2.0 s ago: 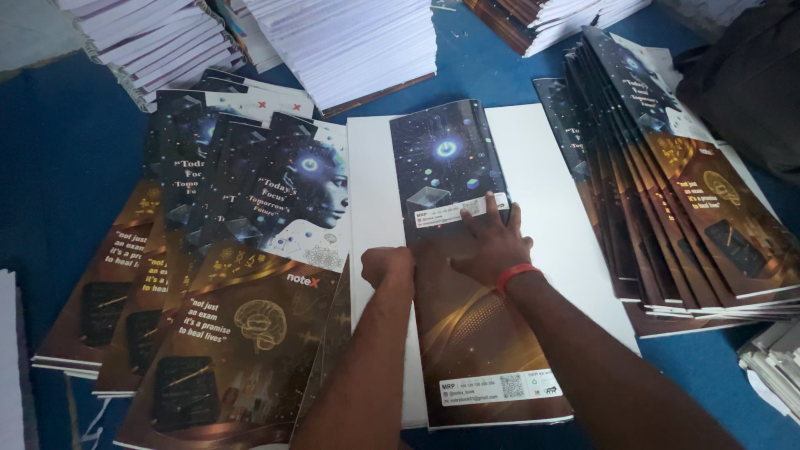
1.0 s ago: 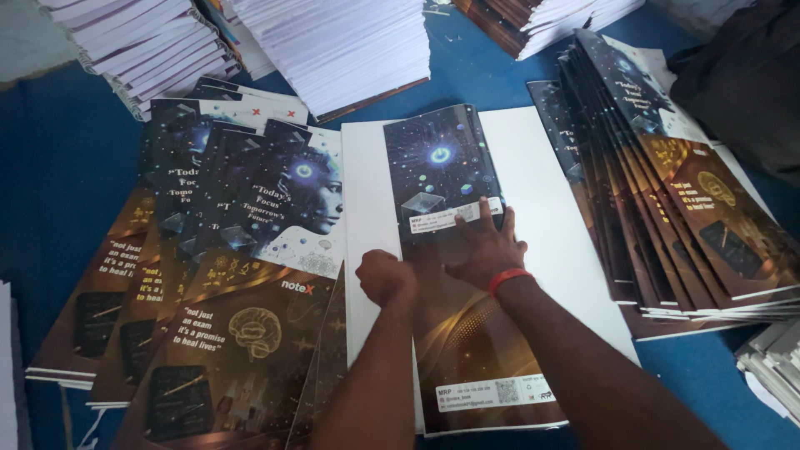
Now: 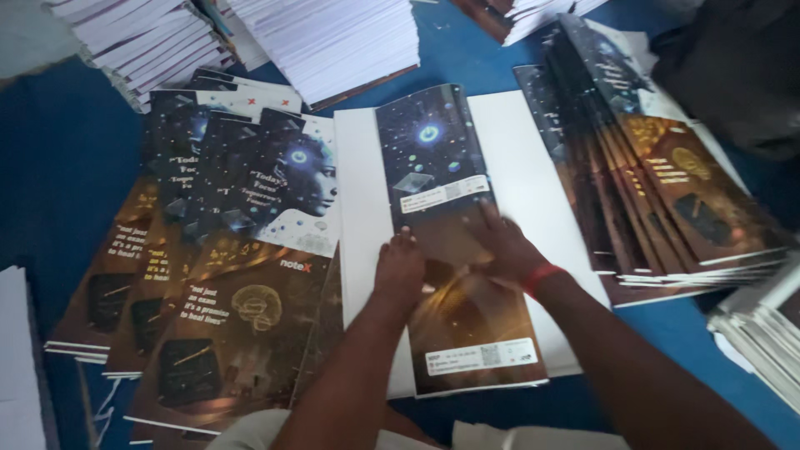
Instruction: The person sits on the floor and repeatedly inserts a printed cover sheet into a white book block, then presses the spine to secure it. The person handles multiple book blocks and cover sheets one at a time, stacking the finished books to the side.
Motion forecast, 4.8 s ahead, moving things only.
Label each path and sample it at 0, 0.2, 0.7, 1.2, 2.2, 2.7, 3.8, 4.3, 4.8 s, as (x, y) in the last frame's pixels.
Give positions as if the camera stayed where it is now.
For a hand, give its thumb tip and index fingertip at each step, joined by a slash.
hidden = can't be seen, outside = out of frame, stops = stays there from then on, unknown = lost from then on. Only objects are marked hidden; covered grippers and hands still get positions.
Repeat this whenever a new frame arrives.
printed blue and brown cover sheet: (452, 231) (452, 236) (452, 241) (454, 237) (445, 237) stops
brown wooden creasing block: hidden hidden (640, 391) (652, 354) (494, 222) (494, 221) (513, 265) (513, 285) (517, 302)
left hand: (415, 267)/(410, 234) (422, 296)/(412, 247) (423, 298)/(411, 247) (427, 293)/(430, 231) (433, 286)/(434, 235) (443, 284)/(442, 240) (426, 280)/(447, 240) (421, 278)/(445, 239) (420, 287)/(446, 238)
right hand: (468, 271)/(464, 219) (518, 306)/(514, 258) (634, 404)/(649, 378) (603, 329)/(605, 308) (477, 235)/(466, 215) (478, 236)/(465, 215) (493, 279)/(485, 259) (492, 295)/(487, 276) (501, 313)/(493, 292)

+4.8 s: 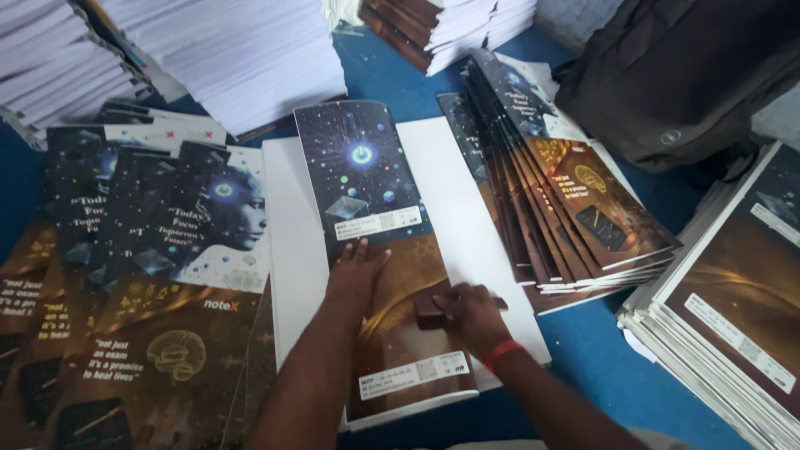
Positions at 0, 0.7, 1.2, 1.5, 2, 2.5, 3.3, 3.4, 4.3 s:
brown wooden creasing block: (459, 309) (478, 350) (468, 392) (462, 406) (463, 315) (461, 261) (448, 229) (447, 223) (437, 182)
left hand: (366, 303)/(390, 251) (369, 268)/(388, 251) (369, 268)/(387, 250) (372, 269)/(389, 247) (374, 332)/(388, 270) (377, 338)/(387, 264) (371, 346)/(384, 267) (377, 332)/(387, 255) (375, 312)/(383, 266)
right hand: (445, 321)/(436, 301) (460, 354)/(442, 343) (470, 401)/(449, 386) (464, 407)/(444, 396) (447, 361)/(440, 320) (437, 309)/(438, 267) (431, 269)/(427, 235) (431, 264)/(428, 228) (417, 218)/(418, 187)

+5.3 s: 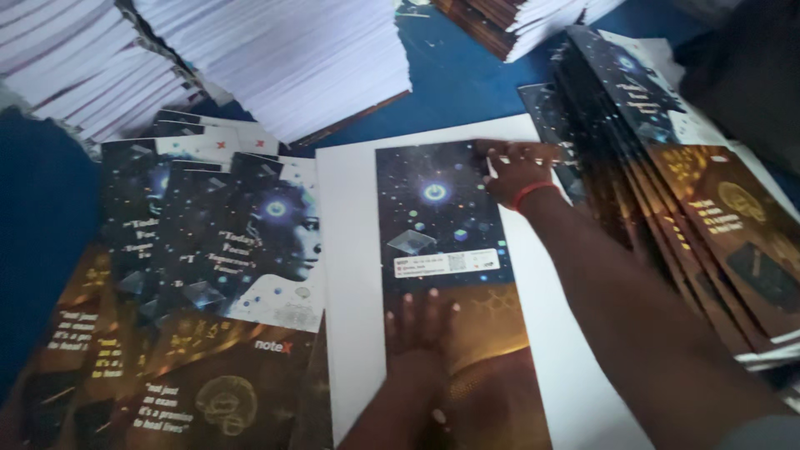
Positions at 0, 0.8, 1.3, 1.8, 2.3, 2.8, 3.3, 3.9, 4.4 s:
printed blue and brown cover sheet: (452, 297) (449, 302) (457, 313) (458, 317) (459, 324) (471, 345) (670, 228) (783, 143) (725, 206)
brown wooden creasing block: (516, 150) (529, 199) (567, 328) (673, 439) outside stops
left hand: (451, 379)/(455, 299) (445, 379)/(449, 306) (444, 418)/(456, 324) (457, 414)/(439, 373) (469, 441)/(450, 403) outside/(471, 411) (473, 433)/(448, 390) (472, 433)/(447, 389) (477, 438)/(447, 385)
right hand: (486, 180)/(493, 150) (510, 214)/(505, 179) (561, 329)/(551, 301) outside/(659, 434) (543, 446)/(567, 439) outside/(573, 423) outside outside (710, 301)/(720, 286)

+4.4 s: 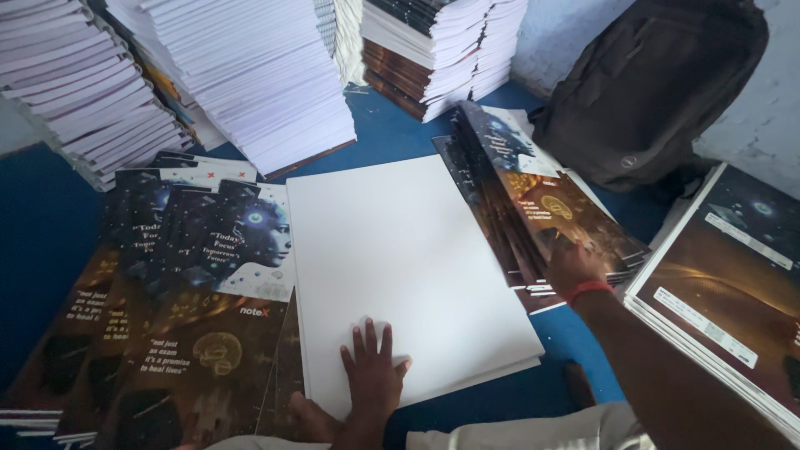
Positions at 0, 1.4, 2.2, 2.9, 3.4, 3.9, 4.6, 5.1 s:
printed blue and brown cover sheet: (550, 198) (539, 183) stops
printed blue and brown cover sheet: (402, 273) (399, 273) (406, 266) (430, 243) (431, 237) (423, 240) (415, 260) (414, 260)
left hand: (408, 363)/(386, 327) (369, 353)/(309, 319) (361, 335)/(339, 316) (387, 288)/(389, 292) (425, 258)/(420, 219) (436, 284)/(423, 235) (360, 262)/(348, 255) (355, 264)/(352, 266)
right hand: (550, 257)/(557, 250) (497, 337)/(522, 313) (505, 300)/(487, 246) (404, 356)/(397, 299) (398, 357)/(391, 324) (420, 316)/(425, 295) (396, 260)/(408, 214) (390, 265)/(403, 220)

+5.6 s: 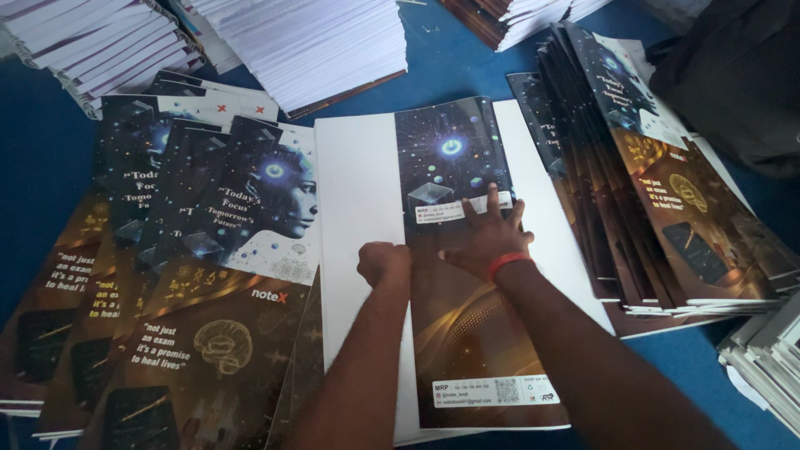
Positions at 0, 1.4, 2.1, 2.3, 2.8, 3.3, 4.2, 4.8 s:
printed blue and brown cover sheet: (470, 252) (455, 258) (449, 258) (451, 256) (447, 255) (448, 257) stops
brown wooden creasing block: (683, 439) (683, 439) (657, 402) (669, 410) (679, 416) (595, 370) (501, 238) (513, 244)
left hand: (400, 251)/(394, 249) (417, 310)/(421, 248) (412, 269)/(417, 245) (412, 306)/(415, 253) (413, 298)/(416, 249) (409, 311)/(412, 249) (416, 268)/(424, 242) (427, 276)/(443, 248)
right hand: (441, 260)/(465, 199) (464, 321)/(474, 249) (635, 391)/(632, 372) (641, 413)/(658, 387) (643, 394)/(660, 387) (547, 333)/(550, 319) (483, 254)/(472, 239) (489, 259)/(487, 248)

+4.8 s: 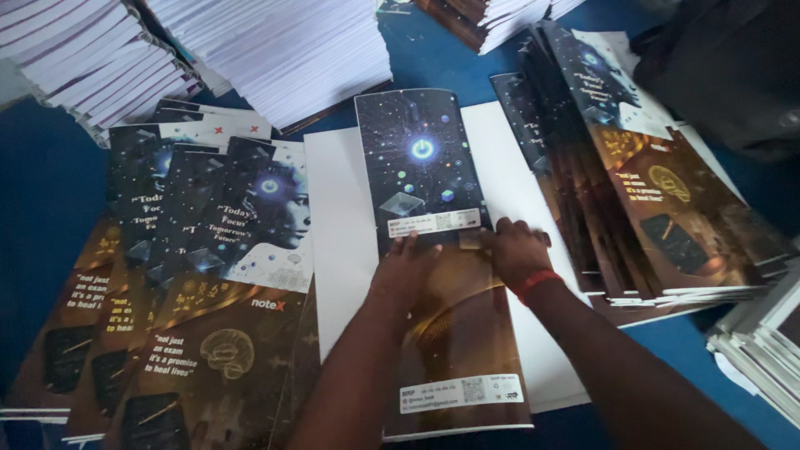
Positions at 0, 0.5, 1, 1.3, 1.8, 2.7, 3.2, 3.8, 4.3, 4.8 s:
printed blue and brown cover sheet: (440, 256) (440, 260) (443, 258) (441, 259) (440, 261) (442, 263) (441, 265) (439, 267) (437, 277) (437, 277)
brown wooden creasing block: (504, 239) (518, 267) (529, 292) (530, 306) (531, 328) (548, 381) (543, 429) (550, 370) (526, 292) (512, 257)
left hand: (427, 272)/(441, 245) (418, 276)/(441, 246) (407, 298)/(439, 249) (412, 285)/(440, 246) (414, 273)/(440, 247) (416, 264)/(439, 247) (415, 263)/(438, 248) (418, 280)/(441, 249) (429, 297)/(439, 255) (423, 355)/(435, 262)
right hand: (483, 254)/(482, 243) (503, 285)/(493, 263) (492, 303)/(499, 282) (493, 309)/(501, 287) (512, 334)/(505, 303) (516, 395)/(515, 354) (539, 423)/(522, 407) (544, 366)/(527, 349) (502, 341)/(506, 291) (495, 301)/(496, 260)

